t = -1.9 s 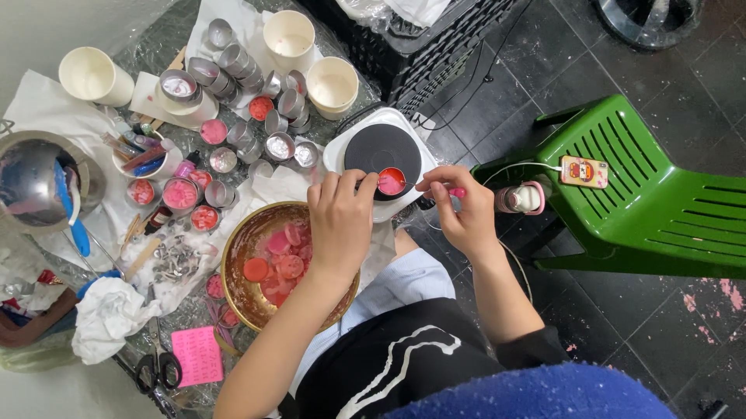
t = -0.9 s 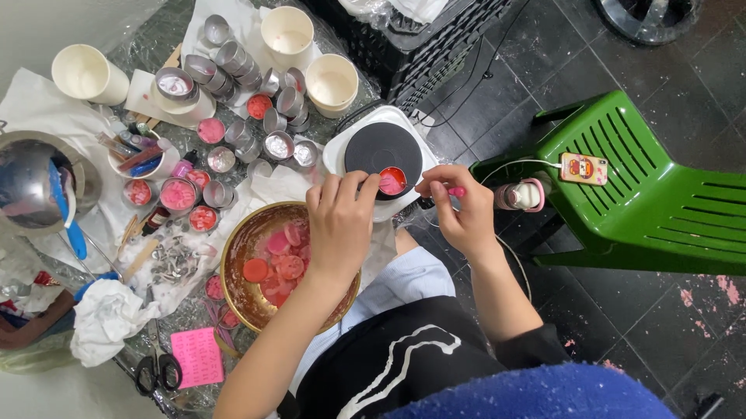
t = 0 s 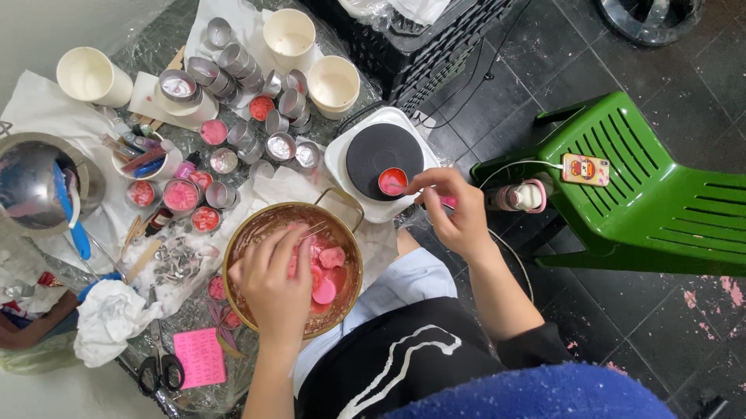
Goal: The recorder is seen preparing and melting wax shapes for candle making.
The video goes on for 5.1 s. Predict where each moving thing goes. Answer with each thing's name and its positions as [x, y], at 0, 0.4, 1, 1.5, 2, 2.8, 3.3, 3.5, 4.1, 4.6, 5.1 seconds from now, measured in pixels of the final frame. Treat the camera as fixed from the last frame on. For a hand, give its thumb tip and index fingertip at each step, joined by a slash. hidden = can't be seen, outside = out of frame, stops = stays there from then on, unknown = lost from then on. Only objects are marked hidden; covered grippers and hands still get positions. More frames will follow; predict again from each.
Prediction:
pink-handled metal pick: [427, 196] [426, 196] [437, 195] [376, 261] [385, 266] [387, 251] [441, 183] [430, 183] [433, 183] [431, 197] [423, 184]
metal tweezers: [308, 233] [288, 237] [288, 239] [266, 244] stops
left hand: [308, 241]/[303, 227] [288, 251]/[279, 240] [288, 250]/[280, 241] [271, 251]/[263, 240] [270, 250]/[262, 240] [267, 251]/[259, 243] [272, 254]/[263, 244] stops
right hand: [427, 188]/[419, 179] [426, 186]/[419, 178] [436, 185]/[429, 177] [382, 263]/[377, 252] [395, 265]/[399, 260] [394, 239]/[391, 240] [464, 176]/[453, 176] [441, 176]/[430, 174] [450, 180]/[439, 178] [444, 195]/[434, 193] [433, 180]/[422, 176]

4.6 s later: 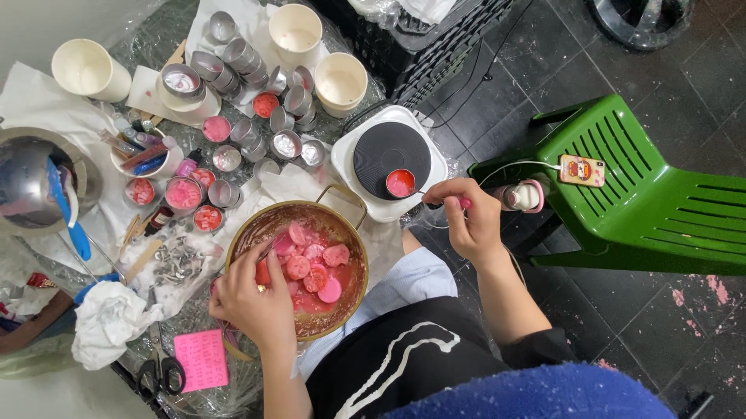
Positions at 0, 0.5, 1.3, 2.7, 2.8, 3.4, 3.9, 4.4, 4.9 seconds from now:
metal tealight tin with red wax: [400, 184] [394, 176] [393, 176] [395, 176] [394, 176] [394, 172] [394, 172] [395, 172] [341, 223]
pink-handled metal pick: [435, 196] [427, 182] [430, 182] [430, 189] [432, 185] [433, 175] [433, 176] [436, 179] [432, 205]
metal tweezers: [269, 244] [270, 245] [270, 245] [271, 245] [273, 245] [380, 187] [381, 183] [383, 182] [326, 243]
left hand: [272, 253]/[264, 243] [273, 253]/[265, 245] [273, 254]/[263, 246] [274, 254]/[265, 244] [278, 254]/[267, 244] [377, 195]/[377, 182] [376, 196]/[377, 180] [374, 200]/[381, 180] [323, 250]/[320, 237]
right hand: [448, 193]/[438, 191] [437, 178]/[426, 174] [443, 180]/[431, 174] [444, 186]/[430, 182] [446, 182]/[433, 178] [455, 173]/[443, 168] [453, 174]/[440, 170] [455, 180]/[443, 173] [470, 206]/[452, 200]

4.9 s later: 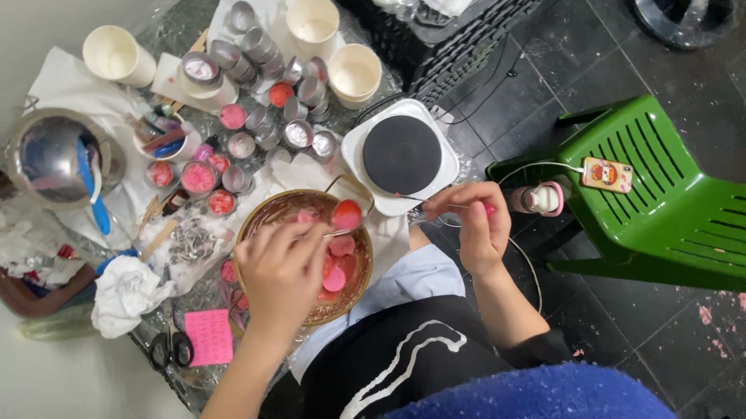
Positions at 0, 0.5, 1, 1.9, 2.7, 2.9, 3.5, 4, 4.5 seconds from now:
metal tealight tin with red wax: [346, 215] [305, 242] [318, 246] [310, 248] [301, 249] [297, 252] [283, 250] [282, 244] [265, 207]
pink-handled metal pick: [437, 203] [400, 220] [385, 226] [381, 234] [380, 241] [378, 239] [385, 238] [384, 240] [396, 246]
metal tweezers: [330, 234] [286, 257] [300, 262] [296, 265] [298, 271] [293, 273] [272, 269] [271, 263] [246, 230]
left hand: [326, 240]/[324, 227] [278, 264]/[288, 260] [291, 270]/[300, 269] [290, 274]/[301, 269] [289, 276]/[300, 269] [285, 279]/[291, 277] [268, 277]/[275, 277] [267, 274]/[272, 263] [249, 234]/[243, 226]
right hand: [475, 205]/[458, 198] [430, 217]/[416, 214] [412, 221]/[397, 221] [408, 228]/[393, 228] [406, 238]/[393, 237] [402, 235]/[389, 234] [397, 231]/[390, 239] [403, 239]/[398, 238] [415, 254]/[414, 254]

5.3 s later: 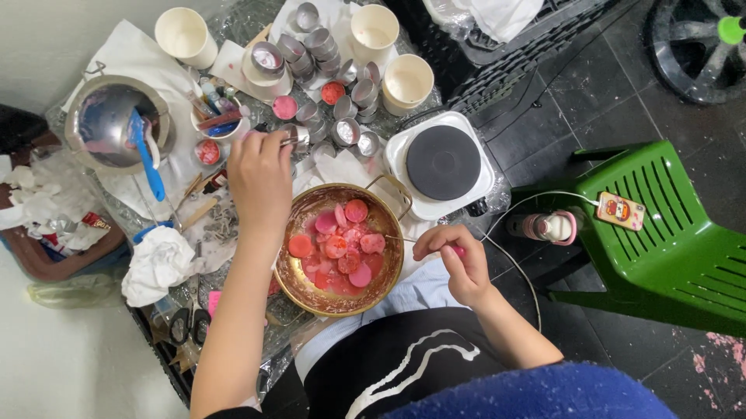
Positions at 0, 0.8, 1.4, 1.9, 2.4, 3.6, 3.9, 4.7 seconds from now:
pink-handled metal pick: [420, 242] [425, 242] [423, 239] [421, 240] [417, 241] [412, 225] [410, 228] [435, 231]
metal tweezers: [286, 141] [289, 131] [246, 141] [251, 157] [243, 152] [237, 276] [237, 279] [236, 283]
left hand: [290, 147]/[283, 136] [283, 143]/[288, 131] [244, 152]/[234, 139] [273, 177]/[243, 151] [261, 164]/[237, 149] [242, 282]/[234, 281] [245, 277]/[235, 277] [306, 276]/[279, 245]
right hand: [444, 247]/[435, 245] [447, 246]/[437, 245] [446, 242]/[437, 242] [441, 243]/[432, 242] [439, 243]/[428, 242] [447, 229]/[429, 231] [437, 220]/[423, 229] [450, 220]/[443, 234]

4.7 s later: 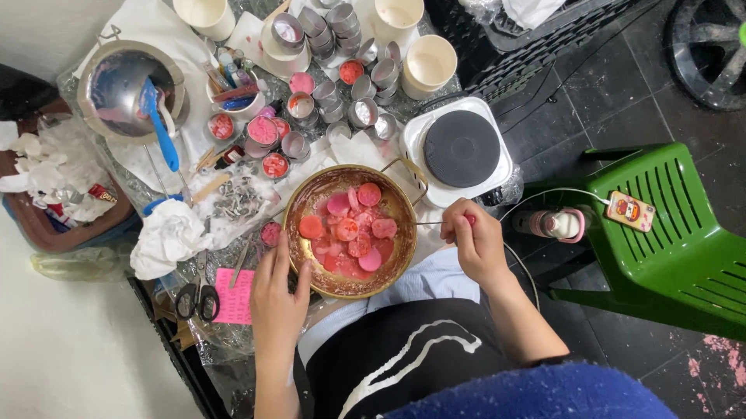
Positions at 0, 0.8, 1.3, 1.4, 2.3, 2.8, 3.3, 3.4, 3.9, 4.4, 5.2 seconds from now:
gold two-handled pot of pink wax: [350, 232] [350, 232] [350, 232] [350, 232] [350, 232] [354, 231] [344, 236] [342, 233] [414, 169] [474, 147] [480, 139]
pink-handled metal pick: [443, 222] [416, 238] [397, 235] [395, 237] [342, 273] [268, 230] stops
left hand: [309, 263]/[283, 230] [293, 259]/[284, 232] [338, 255]/[325, 237] [369, 254]/[361, 237] [338, 272]/[337, 264] [254, 272]/[245, 275] [263, 282]/[264, 276] [257, 281]/[259, 276] [309, 214]/[305, 217] [377, 160]/[376, 165] [402, 256]/[386, 208]
right hand: [458, 212]/[450, 227] [418, 250]/[428, 245] [417, 229]/[410, 240] [415, 231]/[409, 242] [366, 281]/[368, 273] [414, 242]/[418, 249] [406, 241]/[409, 251] [407, 241]/[409, 250] [485, 202]/[476, 207] [527, 182]/[512, 193] [474, 188]/[473, 163]

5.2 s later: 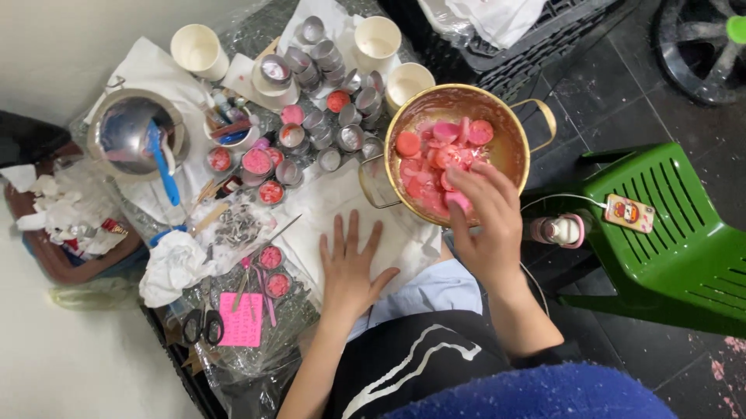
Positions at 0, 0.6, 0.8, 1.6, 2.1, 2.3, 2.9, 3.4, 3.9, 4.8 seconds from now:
empty metal tealight tin: [289, 175] [289, 175] [289, 175] [289, 175] [289, 175] [288, 170] [288, 166] hidden hidden [332, 135]
empty metal tealight tin: [331, 159] [331, 159] [331, 159] [331, 159] [331, 159] [331, 159] [331, 159] [327, 154] [328, 155] [331, 143]
left hand: [397, 268]/[378, 222] [389, 276]/[364, 229] [387, 280]/[364, 226] [289, 243]/[277, 232] [294, 206]/[285, 192] [295, 184]/[287, 172] [333, 176]/[322, 160] [337, 164]/[326, 162] [348, 156]/[326, 133] [344, 146]/[322, 121]
right hand: [454, 199]/[449, 176] [348, 243]/[343, 226] [357, 235]/[356, 213] [356, 249]/[347, 218] stops

